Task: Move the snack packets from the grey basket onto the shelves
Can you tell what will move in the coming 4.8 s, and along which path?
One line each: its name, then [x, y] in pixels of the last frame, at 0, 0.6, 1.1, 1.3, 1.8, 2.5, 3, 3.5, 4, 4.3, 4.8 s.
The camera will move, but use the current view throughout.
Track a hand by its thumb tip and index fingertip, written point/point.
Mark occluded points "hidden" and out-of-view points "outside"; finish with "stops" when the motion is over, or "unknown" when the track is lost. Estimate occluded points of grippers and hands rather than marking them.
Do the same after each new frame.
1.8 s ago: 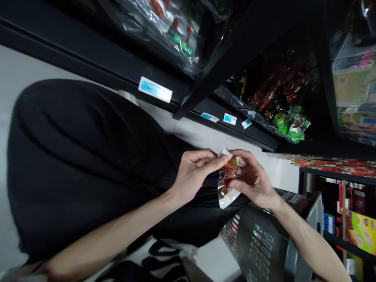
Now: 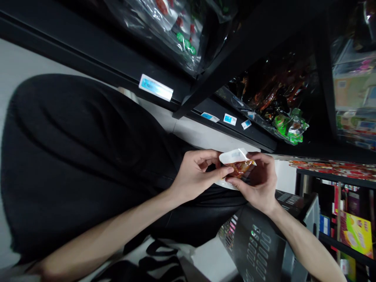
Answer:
white-edged clear packet of brown meat snack: [236, 167] [237, 167] [237, 168] [237, 167] [236, 167] [238, 166] [238, 166] [237, 166] [231, 166] [232, 156] [229, 164]
left hand: [236, 170]/[229, 171] [235, 167]/[235, 165] [232, 166]/[235, 166] [231, 164]/[235, 166] [229, 162]/[236, 164] [229, 166]/[238, 161] [229, 165]/[235, 164] [228, 163]/[232, 159] [226, 160]/[227, 152] [224, 156]/[217, 148] [227, 167]/[224, 154]
right hand: [227, 181]/[248, 160] [228, 182]/[252, 160] [227, 182]/[251, 160] [227, 182]/[251, 160] [228, 181]/[251, 158] [229, 178]/[250, 159] [228, 179]/[250, 158] [228, 179]/[249, 157] [225, 179]/[242, 154] [232, 171]/[246, 149] [235, 187]/[226, 178]

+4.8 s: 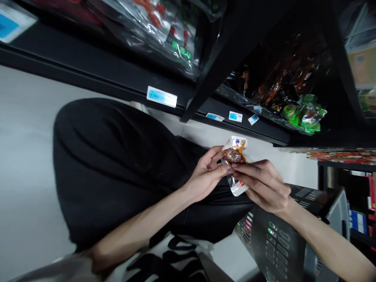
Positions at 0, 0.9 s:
right hand: [243, 184]/[231, 176] [238, 187]/[224, 185]

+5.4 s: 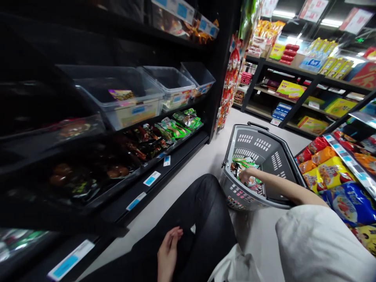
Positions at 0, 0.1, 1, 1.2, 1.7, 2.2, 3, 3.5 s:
green and silver snack packet: hidden hidden [166, 214] [161, 217] [151, 218] stops
left hand: [178, 230]/[179, 227] [178, 231]/[180, 227] [180, 230]/[166, 230] [175, 231]/[169, 228] [159, 232]/[155, 226] [172, 234]/[165, 230] [169, 232]/[164, 229] [170, 234]/[166, 225]
right hand: [231, 172]/[233, 170] [236, 172]/[238, 171] [151, 207]/[161, 205] [144, 206]/[150, 211] [145, 205]/[147, 194] [143, 213]/[145, 205] [148, 214]/[149, 206] [149, 209]/[144, 205]

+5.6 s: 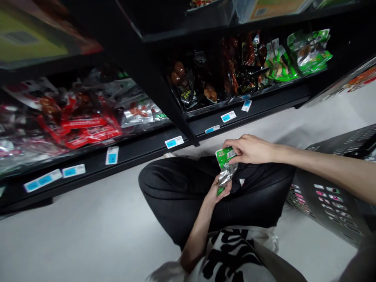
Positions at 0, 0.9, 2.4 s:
right hand: [230, 162]/[224, 151] [231, 154]/[229, 147] [229, 156]/[233, 150]

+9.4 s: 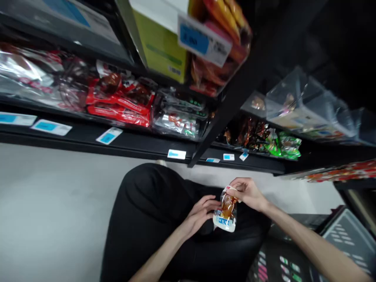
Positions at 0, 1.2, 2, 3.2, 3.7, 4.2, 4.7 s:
blue and white packet with round brown snack: [227, 209] [221, 203] [215, 201] [216, 205] [215, 200] [213, 203] [213, 212]
left hand: [207, 209]/[215, 197] [211, 208]/[208, 206] [206, 205]/[202, 199] [212, 216]/[204, 207] [211, 210]/[203, 201] [213, 214]/[206, 204] [214, 220]/[207, 212]
right hand: [226, 192]/[229, 191] [227, 192]/[222, 196] [224, 201]/[220, 200] [225, 202]/[220, 195] [222, 207]/[226, 202] [221, 214]/[222, 201] [222, 219]/[219, 206]

